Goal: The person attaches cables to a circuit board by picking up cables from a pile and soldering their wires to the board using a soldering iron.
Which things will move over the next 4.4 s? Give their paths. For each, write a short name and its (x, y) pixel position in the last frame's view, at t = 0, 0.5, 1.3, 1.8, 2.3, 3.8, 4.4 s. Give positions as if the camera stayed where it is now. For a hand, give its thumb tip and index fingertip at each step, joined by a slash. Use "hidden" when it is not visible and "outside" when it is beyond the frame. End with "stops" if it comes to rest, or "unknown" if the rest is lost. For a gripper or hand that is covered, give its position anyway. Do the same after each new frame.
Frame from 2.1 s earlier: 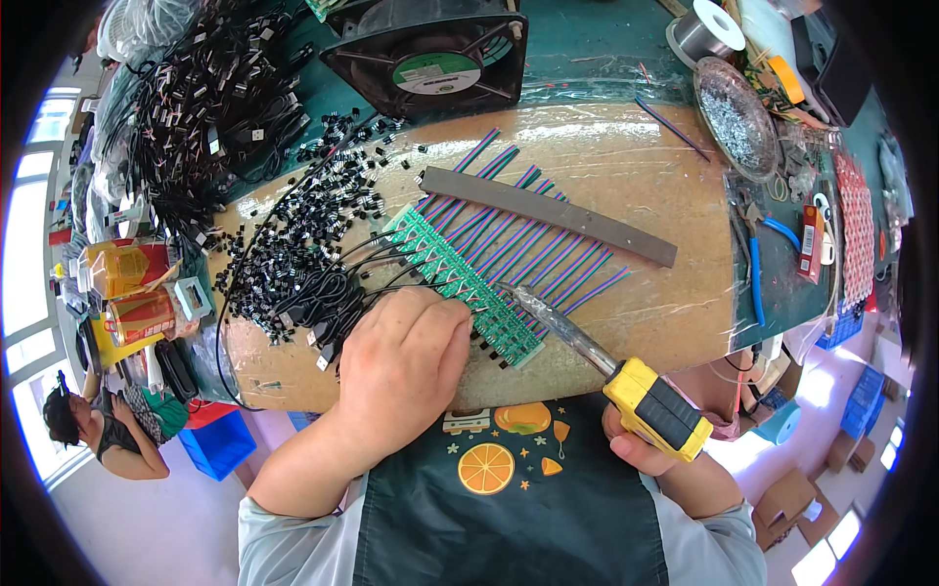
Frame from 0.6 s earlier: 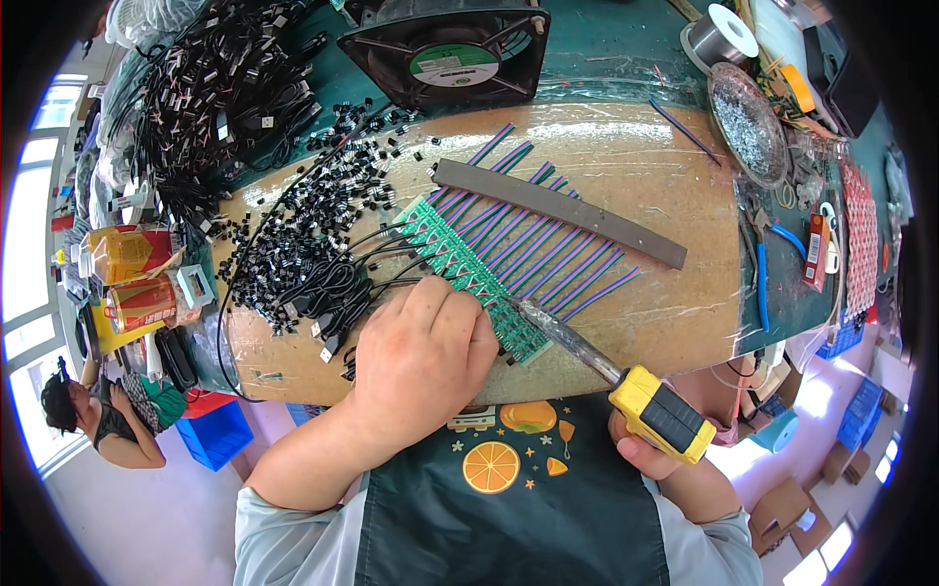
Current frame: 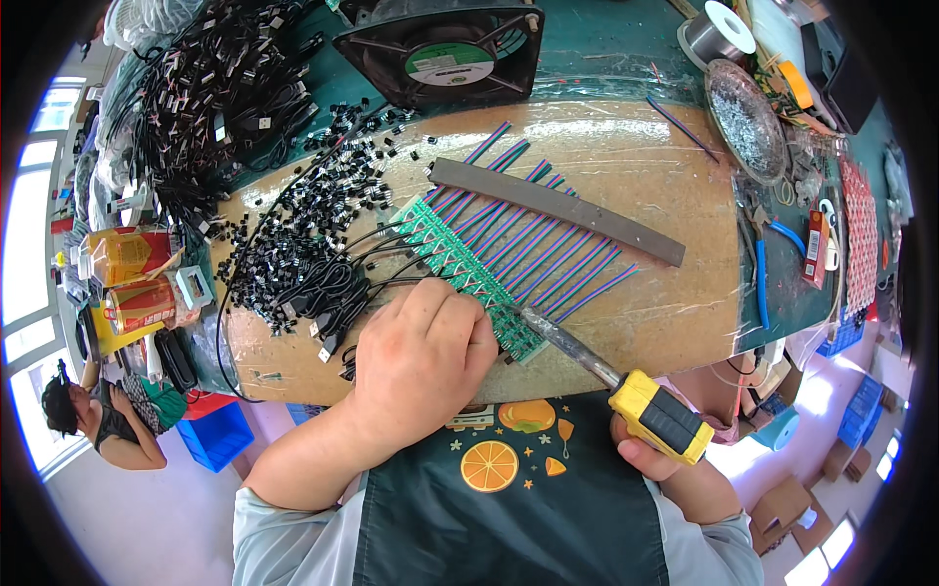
yellow soldering iron gun: (638, 396) (631, 395) (628, 405) (643, 404) (848, 319) hidden (746, 289)
right hand: (614, 448)/(621, 433) (609, 448)/(607, 418) (602, 452)/(608, 409) (609, 453)/(611, 423) (787, 338)/(816, 280) unknown

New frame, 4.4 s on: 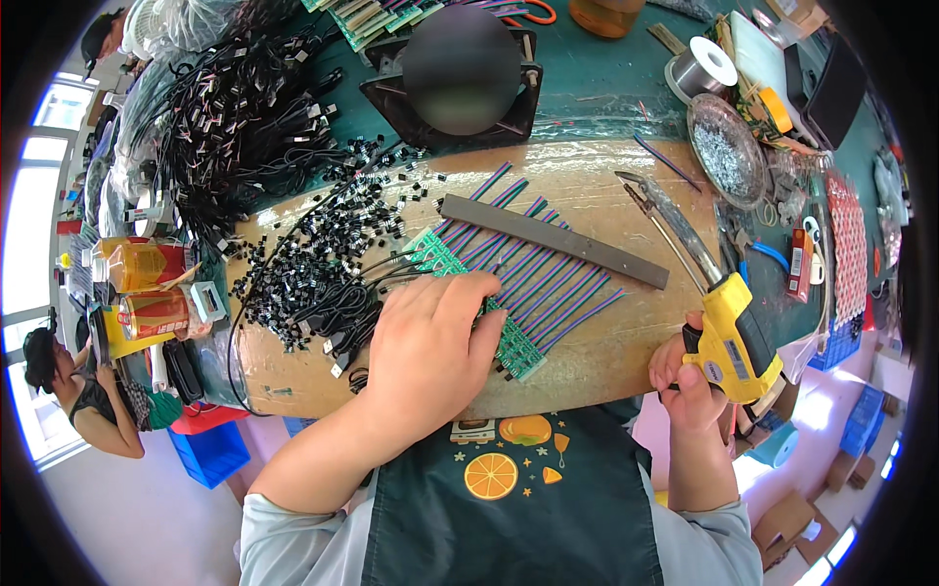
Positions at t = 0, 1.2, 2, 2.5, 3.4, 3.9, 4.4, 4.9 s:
yellow soldering iron gun: (726, 305) (562, 347) (554, 350) (637, 344) (624, 419) (619, 415) (633, 416) (637, 415)
bundled black USB cable: hidden (476, 437) (471, 436) (440, 360) (488, 333) (488, 333) hidden hidden
left hand: (499, 317)/(486, 289) (518, 445)/(514, 428) (508, 437)/(507, 424) (420, 379)/(425, 374) (470, 348)/(480, 339) stops
right hand: (683, 371)/(686, 303) (544, 445)/(545, 415) (531, 442)/(535, 378) (589, 424)/(595, 410) (601, 464)/(603, 426) (599, 461)/(605, 427) (611, 458)/(611, 442) (611, 457)/(623, 457)

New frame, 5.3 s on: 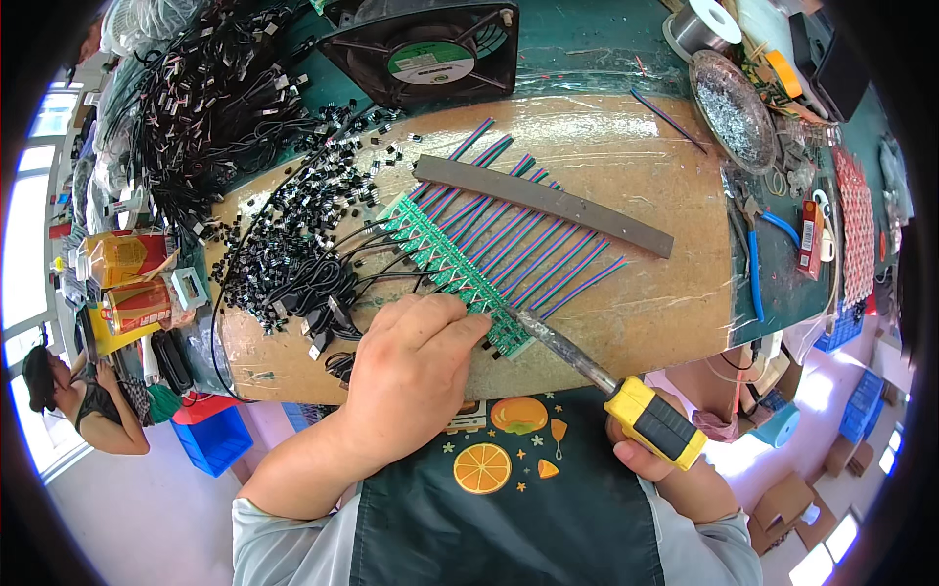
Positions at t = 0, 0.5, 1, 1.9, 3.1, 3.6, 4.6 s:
yellow soldering iron gun: (632, 401) (624, 400) (633, 401) (679, 344) (617, 303) (563, 344) (633, 382)
bundled black USB cable: hidden hidden hidden (287, 115) (478, 397) (529, 412) (486, 317)
left hand: (465, 335)/(483, 320) (463, 336)/(480, 321) (463, 334)/(482, 320) (282, 131)/(279, 118) (445, 421)/(474, 412) (525, 428)/(520, 412) (469, 332)/(478, 321)
right hand: (607, 453)/(604, 419) (603, 449)/(611, 414) (609, 448)/(605, 416) (640, 415)/(639, 343) (572, 392)/(582, 353) (532, 441)/(541, 363) (595, 443)/(606, 434)

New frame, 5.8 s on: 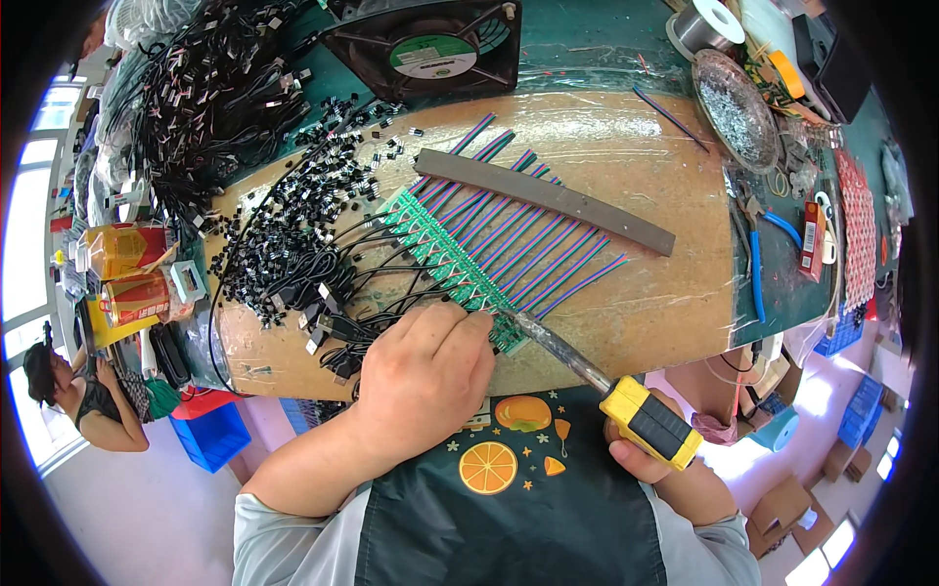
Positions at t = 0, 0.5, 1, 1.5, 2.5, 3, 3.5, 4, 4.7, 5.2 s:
yellow soldering iron gun: (627, 401) (638, 404) (640, 406) (633, 405) (651, 399) (669, 340) (663, 329) (661, 331) (632, 329) (595, 332)
bundled black USB cable: hidden hidden hidden hidden hidden hidden (280, 105) (254, 197) (469, 386) (470, 394)
right hand: (602, 451)/(611, 414) (611, 453)/(610, 424) (615, 453)/(614, 424) (608, 454)/(612, 421) (617, 447)/(628, 442) (627, 418)/(630, 344) (627, 411)/(626, 339) (624, 412)/(625, 341) (576, 414)/(583, 377) (552, 418)/(557, 379)

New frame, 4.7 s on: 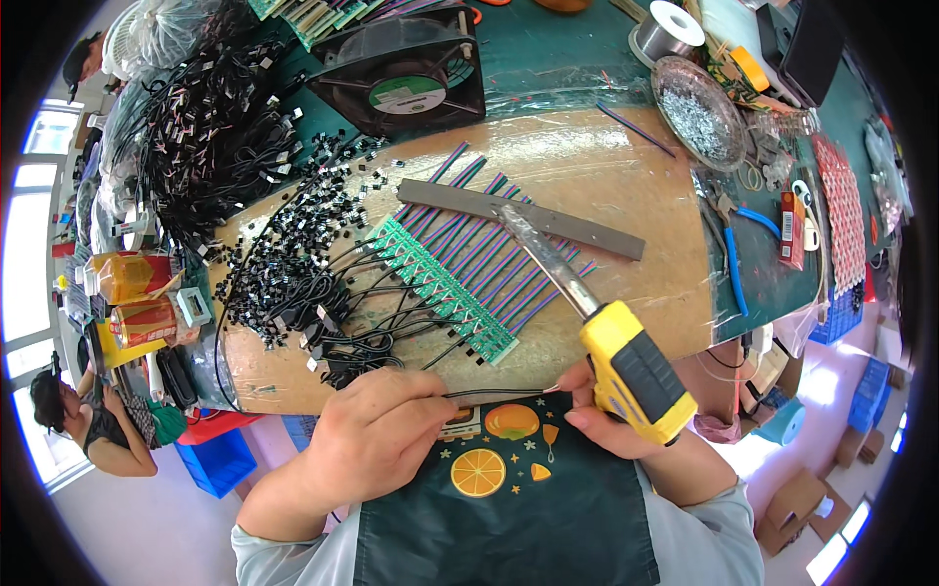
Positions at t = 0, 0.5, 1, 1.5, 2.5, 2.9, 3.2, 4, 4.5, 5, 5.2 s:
yellow soldering iron gun: (612, 333) (574, 337) (558, 354) (611, 376) (624, 415) (620, 410) (631, 410) (630, 413) (626, 416) (629, 415) (636, 416)
bundled black USB cable: (458, 394) (460, 401) (514, 416) hidden hidden hidden hidden hidden hidden hidden hidden
left hand: (433, 419)/(448, 408) (437, 423)/(450, 412) (499, 431)/(505, 413) (455, 370)/(465, 354) (456, 362)/(472, 342) stops
right hand: (563, 417)/(568, 381) (539, 421)/(541, 384) (529, 436)/(527, 376) (575, 424)/(581, 418) (601, 457)/(606, 420) (603, 453)/(609, 420) (606, 456)/(604, 425) stops

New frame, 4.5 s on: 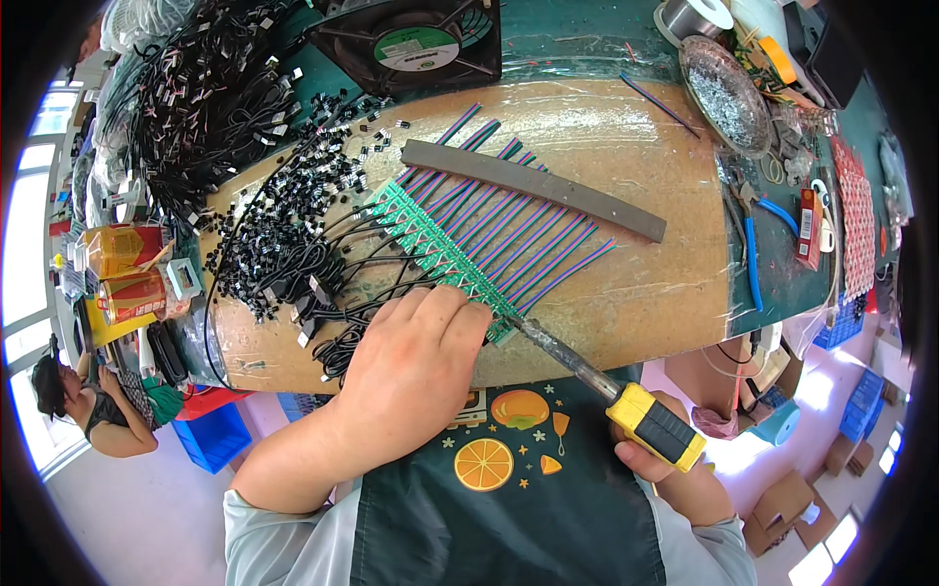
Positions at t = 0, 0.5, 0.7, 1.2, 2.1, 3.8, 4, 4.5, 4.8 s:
yellow soldering iron gun: (632, 407) (637, 407) (644, 408) (657, 390) (675, 373) (599, 311) (597, 354) (646, 333) (633, 367)
bundled black USB cable: hidden hidden hidden hidden (317, 286) (548, 416) (540, 422) (492, 354) hidden
left hand: (467, 336)/(479, 319) (467, 336)/(478, 321) (465, 337)/(477, 321) (354, 224)/(353, 210) (314, 325)/(285, 323) (512, 442)/(531, 421) (508, 445)/(517, 426) (474, 369)/(478, 360) (474, 342)/(479, 331)
right hand: (608, 450)/(614, 416) (611, 451)/(615, 419) (616, 449)/(613, 422) (624, 434)/(629, 427) (634, 426)/(638, 407) (559, 418)/(561, 397) (546, 425)/(541, 396) (592, 412)/(593, 400) (583, 431)/(592, 421)

